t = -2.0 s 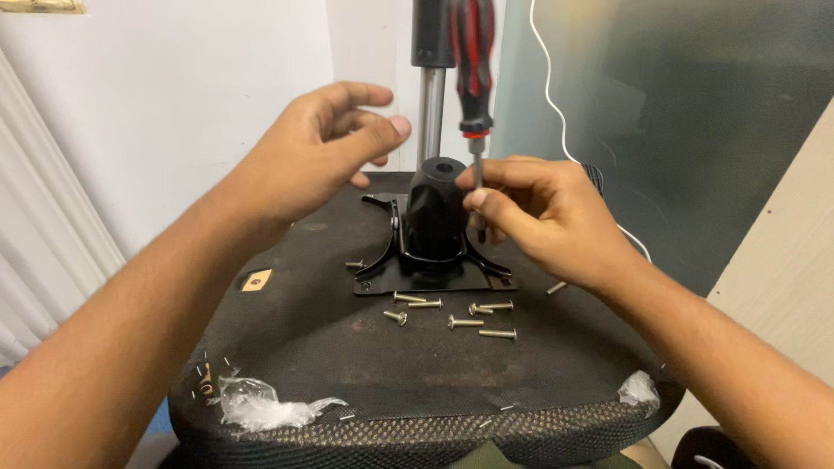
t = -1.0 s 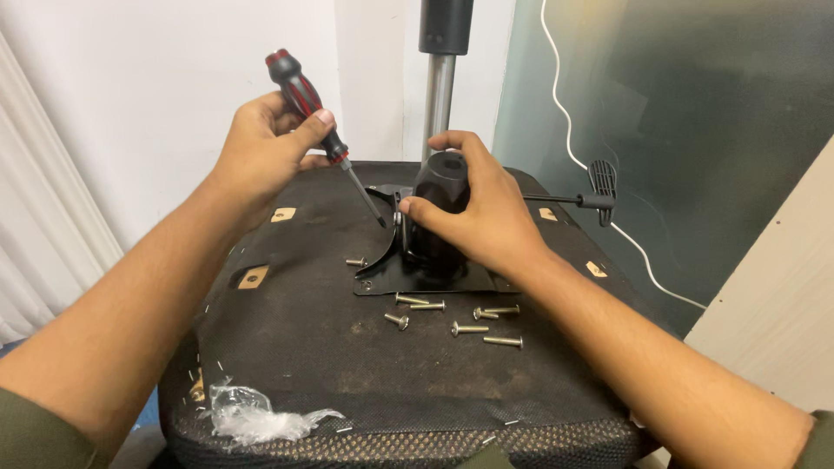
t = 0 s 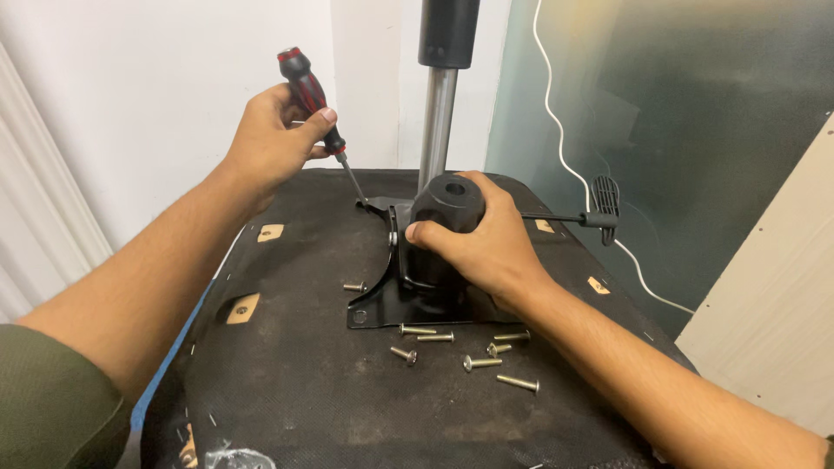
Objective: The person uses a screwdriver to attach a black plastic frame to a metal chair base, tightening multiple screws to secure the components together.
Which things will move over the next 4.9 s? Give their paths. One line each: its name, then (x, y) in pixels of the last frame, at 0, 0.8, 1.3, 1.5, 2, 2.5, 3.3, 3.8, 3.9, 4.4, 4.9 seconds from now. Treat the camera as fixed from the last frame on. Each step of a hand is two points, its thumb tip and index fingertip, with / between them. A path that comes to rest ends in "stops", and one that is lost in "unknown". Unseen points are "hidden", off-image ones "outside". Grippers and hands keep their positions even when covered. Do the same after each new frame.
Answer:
red and black screwdriver: (326, 128) (337, 133) (339, 131) (340, 131) (338, 132) (350, 125) (353, 123) (357, 131) (357, 128) (350, 124) (363, 129)
left hand: (330, 113)/(326, 109) (340, 123)/(335, 114) (344, 124)/(337, 113) (343, 124)/(336, 116) (340, 121)/(332, 108) (354, 114)/(344, 74) (366, 125)/(347, 81) (368, 100)/(359, 104) (371, 103)/(351, 98) (375, 92)/(359, 79) (375, 79)/(364, 82)

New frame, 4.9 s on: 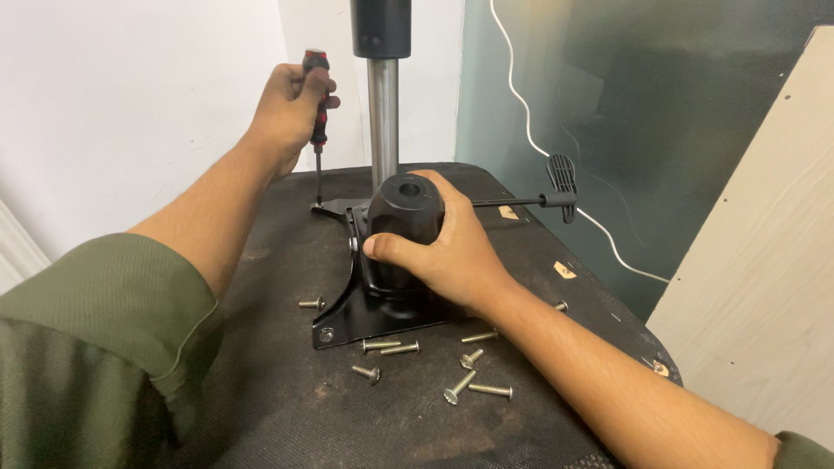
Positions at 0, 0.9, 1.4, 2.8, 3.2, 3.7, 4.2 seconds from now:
left hand: (325, 72)/(315, 75) (325, 91)/(289, 77) (341, 103)/(310, 82) (338, 97)/(320, 89) (310, 69)/(290, 71) (317, 87)/(284, 82) (328, 95)/(300, 84)
right hand: (369, 247)/(388, 196) (371, 244)/(388, 190) (373, 243)/(389, 192) (388, 242)/(392, 191) stops

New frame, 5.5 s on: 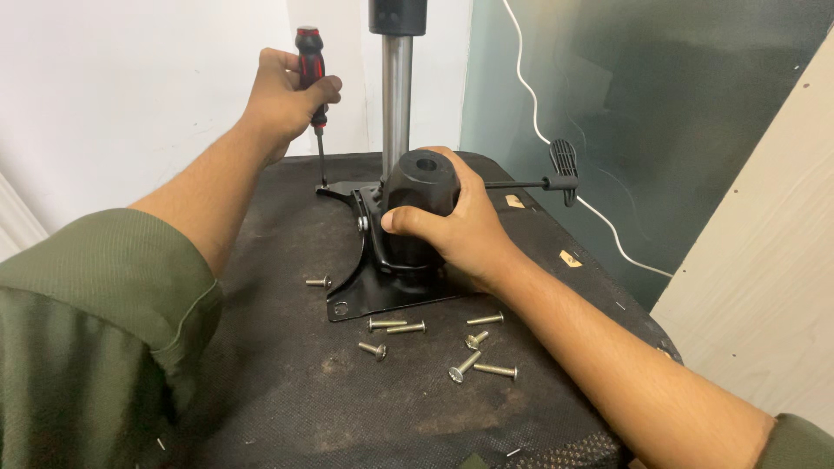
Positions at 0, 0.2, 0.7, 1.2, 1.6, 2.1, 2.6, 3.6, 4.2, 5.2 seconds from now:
red and black screwdriver: (317, 109) (309, 108) (315, 109) (301, 105) (316, 97) (325, 102) (328, 105) (330, 111) (325, 113) (343, 113)
left hand: (333, 82)/(303, 70) (322, 79)/(307, 70) (340, 107)/(311, 89) (314, 87)/(313, 92) (331, 99)/(310, 88) (347, 103)/(314, 93) (334, 95)/(327, 64) (346, 110)/(328, 90) (343, 112)/(337, 102) (349, 114)/(338, 104)
right hand: (390, 222)/(399, 175) (390, 223)/(399, 173) (388, 223)/(397, 176) (473, 103)/(422, 131) (371, 133)/(375, 122) (329, 137)/(328, 121) (330, 139)/(329, 133) (330, 158)/(336, 155) (333, 164)/(338, 161) (341, 162)/(345, 157)

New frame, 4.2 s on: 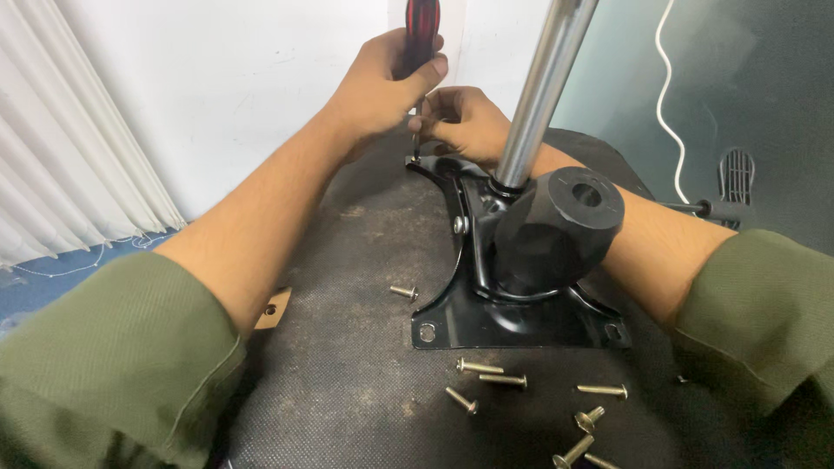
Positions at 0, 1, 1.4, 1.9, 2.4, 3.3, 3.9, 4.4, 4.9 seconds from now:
red and black screwdriver: (418, 64) (440, 66) (443, 69) (429, 66) (434, 71) (435, 66) (438, 67) (438, 66) (420, 66)
left hand: (443, 67)/(435, 51) (449, 71)/(435, 55) (448, 78)/(448, 66) (439, 73)/(435, 62) (454, 86)/(427, 68) (444, 73)/(436, 55) (447, 79)/(438, 63) (450, 74)/(427, 55) (446, 76)/(420, 62)

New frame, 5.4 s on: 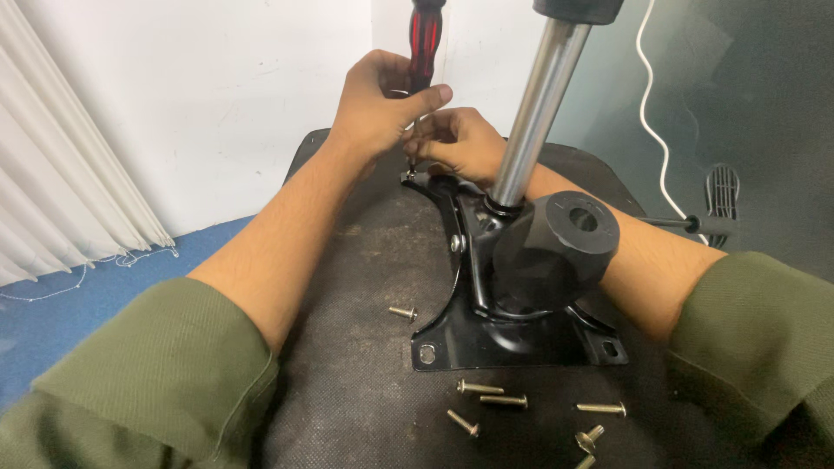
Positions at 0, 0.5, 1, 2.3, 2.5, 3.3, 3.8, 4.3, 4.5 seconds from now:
red and black screwdriver: (420, 79) (416, 79) (424, 77) (413, 70) (419, 74) (439, 70) (451, 62) (456, 63) (459, 62)
left hand: (443, 93)/(414, 76) (440, 91)/(414, 66) (424, 93)/(421, 65) (432, 80)/(412, 59) (446, 95)/(417, 76) (405, 170)/(401, 147) (423, 169)/(402, 160) (416, 170)/(416, 160) (429, 170)/(400, 171)
right hand: (410, 151)/(405, 144) (409, 146)/(409, 141) (418, 143)/(401, 142) (409, 141)/(407, 135) (415, 149)/(413, 136) (427, 125)/(419, 124) (433, 116)/(425, 114) stops

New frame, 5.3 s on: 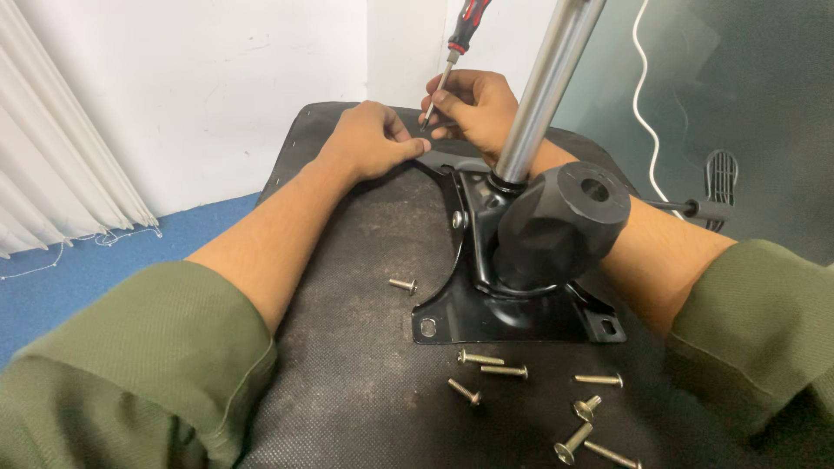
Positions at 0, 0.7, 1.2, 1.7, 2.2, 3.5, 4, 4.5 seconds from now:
left hand: (420, 151)/(399, 150) (419, 150)/(413, 140) (419, 150)/(405, 148) (418, 149)/(406, 148) (430, 140)/(392, 142) (426, 150)/(414, 139) (424, 152)/(418, 138) (421, 149)/(411, 141)

